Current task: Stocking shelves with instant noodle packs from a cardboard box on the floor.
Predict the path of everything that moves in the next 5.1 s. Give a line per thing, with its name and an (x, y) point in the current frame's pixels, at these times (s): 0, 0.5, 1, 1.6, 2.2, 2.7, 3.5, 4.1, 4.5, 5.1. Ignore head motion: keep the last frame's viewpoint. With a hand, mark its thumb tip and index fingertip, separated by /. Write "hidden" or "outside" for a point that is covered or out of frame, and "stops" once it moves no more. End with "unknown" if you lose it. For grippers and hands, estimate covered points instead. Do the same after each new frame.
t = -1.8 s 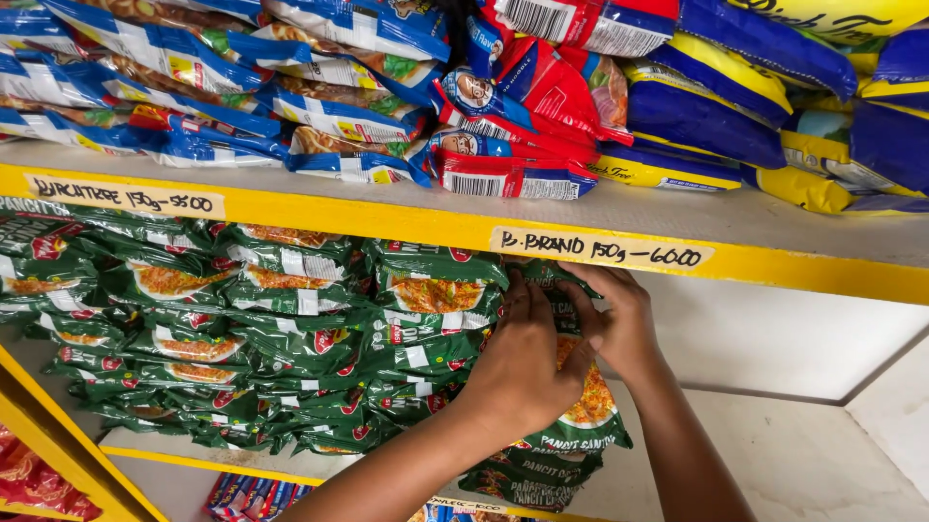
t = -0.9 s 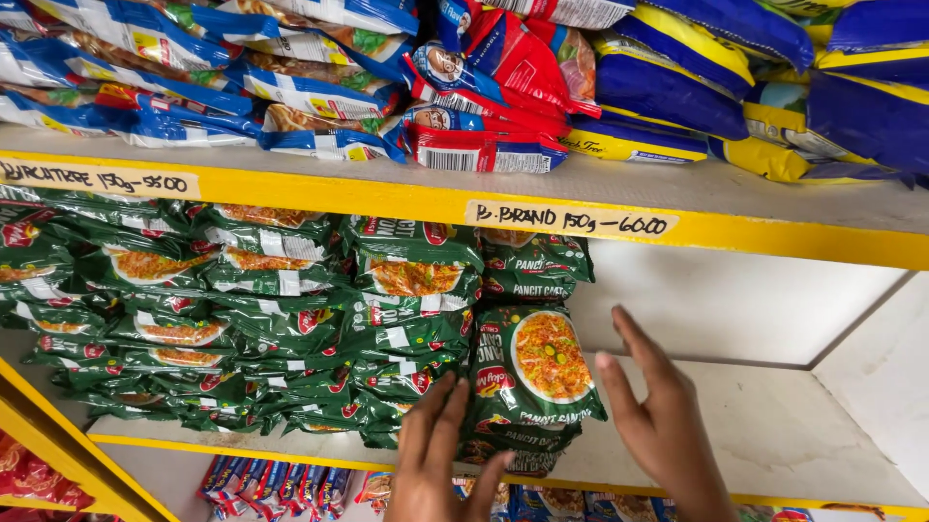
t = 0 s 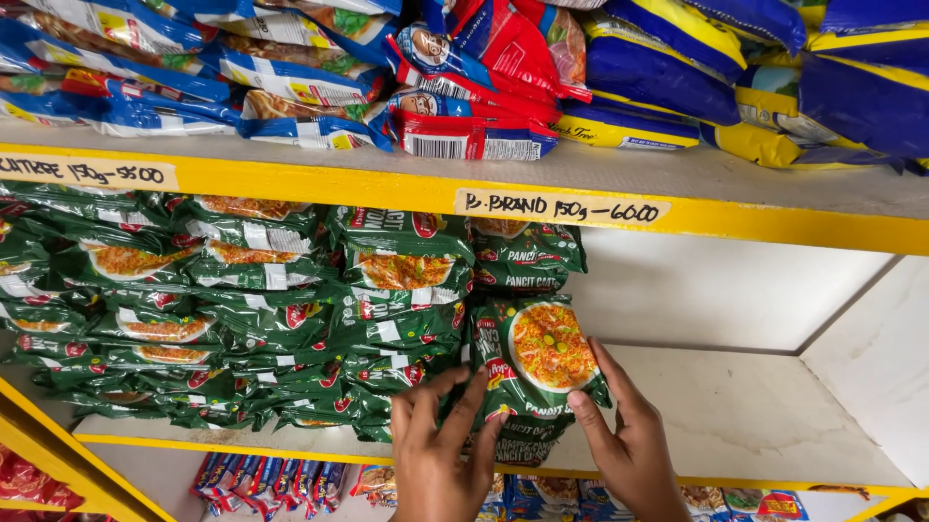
green Pancit Canton noodle pack: (537, 355) (575, 312) (560, 247) (538, 245) (527, 244) (525, 234) stops
green Pancit Canton noodle pack: hidden (555, 378) (555, 378) (555, 378) (555, 378) (555, 378) (512, 401) (590, 319) (560, 249) (544, 245)
left hand: (497, 419)/(484, 373) (520, 382)/(541, 340) (521, 297)/(511, 225) (536, 293)/(508, 238) (559, 329)/(531, 274) (482, 450)/(445, 396) (486, 419)/(463, 392) (535, 354)/(532, 343) (557, 275)/(508, 221) (552, 270)/(509, 218)
right hand: (574, 394)/(593, 342) (624, 352)/(641, 309) (584, 244)/(589, 220) (549, 232)/(561, 215) (561, 237)/(572, 219) (582, 380)/(612, 335) (550, 417)/(576, 377) (625, 356)/(649, 340) (583, 243)/(600, 231) (554, 227)/(569, 216)

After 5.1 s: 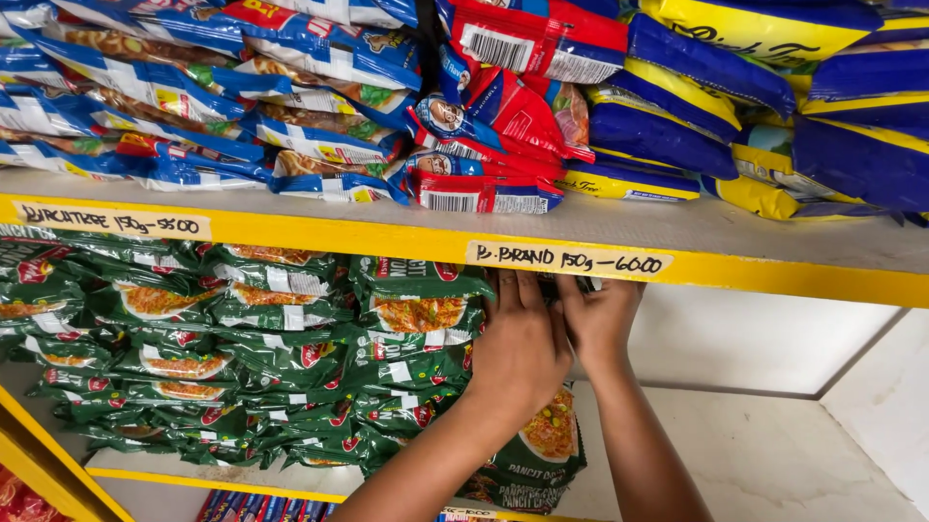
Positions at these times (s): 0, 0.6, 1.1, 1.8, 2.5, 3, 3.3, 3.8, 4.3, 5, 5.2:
green Pancit Canton noodle pack: (552, 286) (554, 230) stops
red Pancit Canton noodle pack: hidden hidden hidden outside outside outside outside outside (839, 439) (816, 387) (812, 384)
left hand: (560, 309)/(517, 258) (589, 453)/(563, 372) outside outside outside outside outside outside (819, 468)/(794, 433) (799, 416)/(763, 367) (797, 411)/(762, 362)
right hand: (562, 266)/(577, 256) (628, 388)/(671, 349) outside outside outside outside outside outside (866, 475)/(883, 451) (839, 420)/(855, 399) (837, 416)/(853, 397)

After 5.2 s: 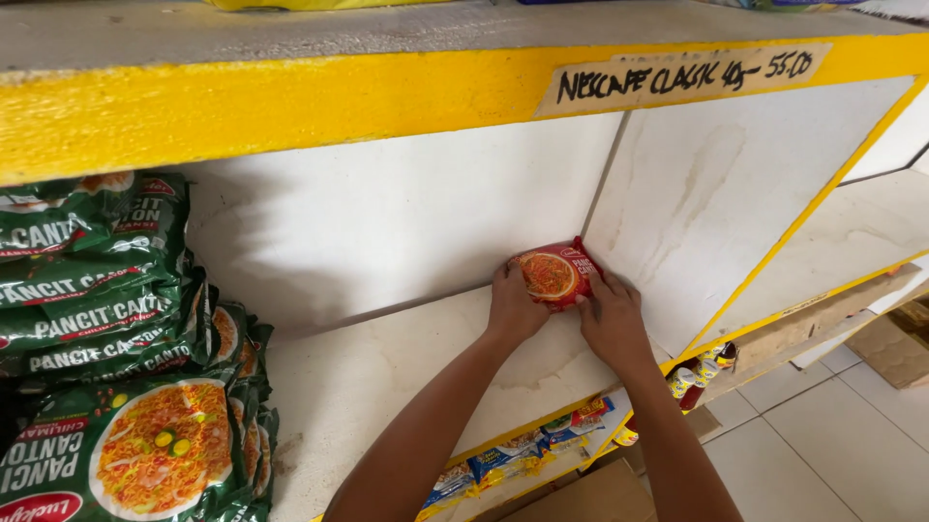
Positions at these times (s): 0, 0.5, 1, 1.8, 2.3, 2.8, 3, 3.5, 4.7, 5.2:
red Pancit Canton noodle pack: (556, 274) (549, 298) stops
red Pancit Canton noodle pack: outside outside outside outside outside outside outside outside (537, 254) (539, 246)
left hand: (552, 303)/(517, 261) (559, 353)/(530, 302) outside outside outside outside outside outside (532, 300)/(504, 247) (531, 290)/(535, 262)
right hand: (581, 299)/(593, 273) (614, 365)/(643, 332) outside outside outside outside outside outside (584, 274)/(590, 252) (565, 282)/(569, 264)

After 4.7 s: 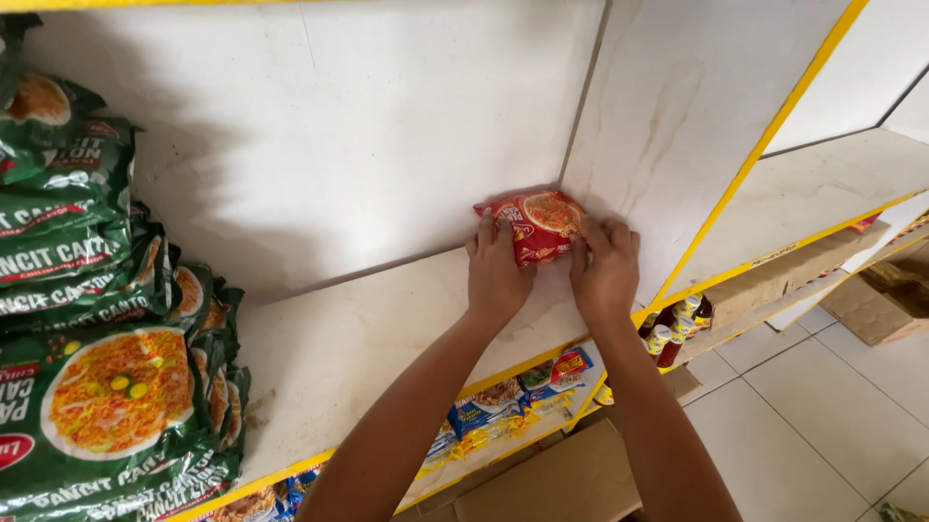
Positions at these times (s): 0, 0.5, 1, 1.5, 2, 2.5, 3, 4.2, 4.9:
red Pancit Canton noodle pack: outside outside outside outside outside outside outside outside (615, 336)
left hand: (530, 268)/(502, 218) (528, 259)/(532, 232) (546, 271)/(527, 223) (622, 438)/(620, 398) outside outside outside outside (603, 398)/(559, 322)
right hand: (579, 240)/(585, 218) (561, 248)/(565, 231) (567, 272)/(583, 236) (627, 422)/(663, 392) outside outside outside outside (658, 409)/(682, 351)

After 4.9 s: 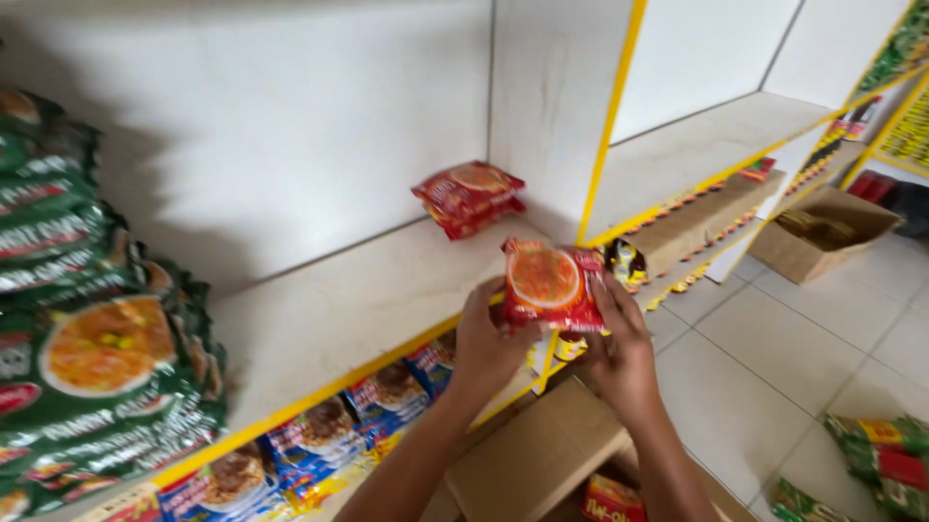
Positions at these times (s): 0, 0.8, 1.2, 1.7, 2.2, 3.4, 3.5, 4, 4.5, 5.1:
red Pancit Canton noodle pack: (553, 284) (458, 175) (461, 176) (465, 167) (452, 158) stops
red Pancit Canton noodle pack: outside outside outside outside outside outside outside outside (621, 513) (596, 379)
left hand: (545, 327)/(504, 276) (477, 204)/(421, 170) (481, 196)/(426, 168) (498, 192)/(431, 149) (566, 382)/(544, 330) outside outside outside outside/(589, 494) (560, 423)/(548, 375)
right hand: (590, 331)/(597, 280) (507, 192)/(490, 161) (503, 191)/(492, 160) (515, 210)/(525, 168) (598, 371)/(610, 346) outside outside outside outside (612, 430)/(641, 372)

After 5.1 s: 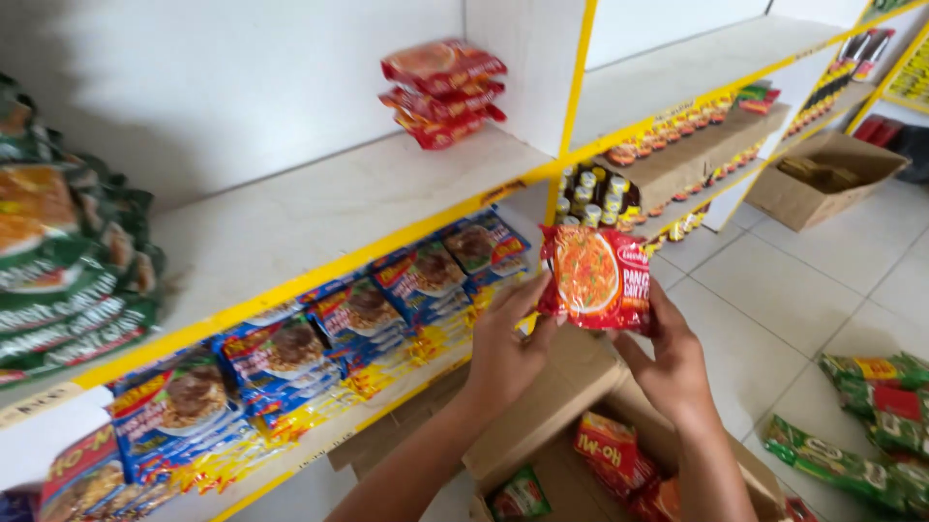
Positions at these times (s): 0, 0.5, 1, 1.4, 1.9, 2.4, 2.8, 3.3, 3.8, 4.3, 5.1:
red Pancit Canton noodle pack: (597, 277) (498, 134) (475, 136) (484, 137) (468, 138) stops
red Pancit Canton noodle pack: (662, 499) (662, 499) (662, 499) (662, 499) (662, 499) (662, 499) (683, 499) (691, 508) (668, 500) (631, 415) (495, 125)
left hand: (560, 320)/(547, 272) (481, 176)/(467, 141) (480, 170)/(454, 145) (489, 171)/(458, 139) (552, 300)/(529, 255) (633, 466)/(623, 437) (649, 495)/(637, 472) (667, 501)/(658, 476) (650, 500)/(646, 477) (623, 438)/(601, 404) (494, 166)/(447, 117)
right hand: (612, 334)/(642, 275) (536, 172)/(539, 119) (514, 151)/(515, 116) (523, 149)/(529, 119) (582, 286)/(611, 250) (649, 480)/(680, 465) (667, 520)/outside outside outside (658, 441)/(664, 430) (549, 129)/(545, 118)

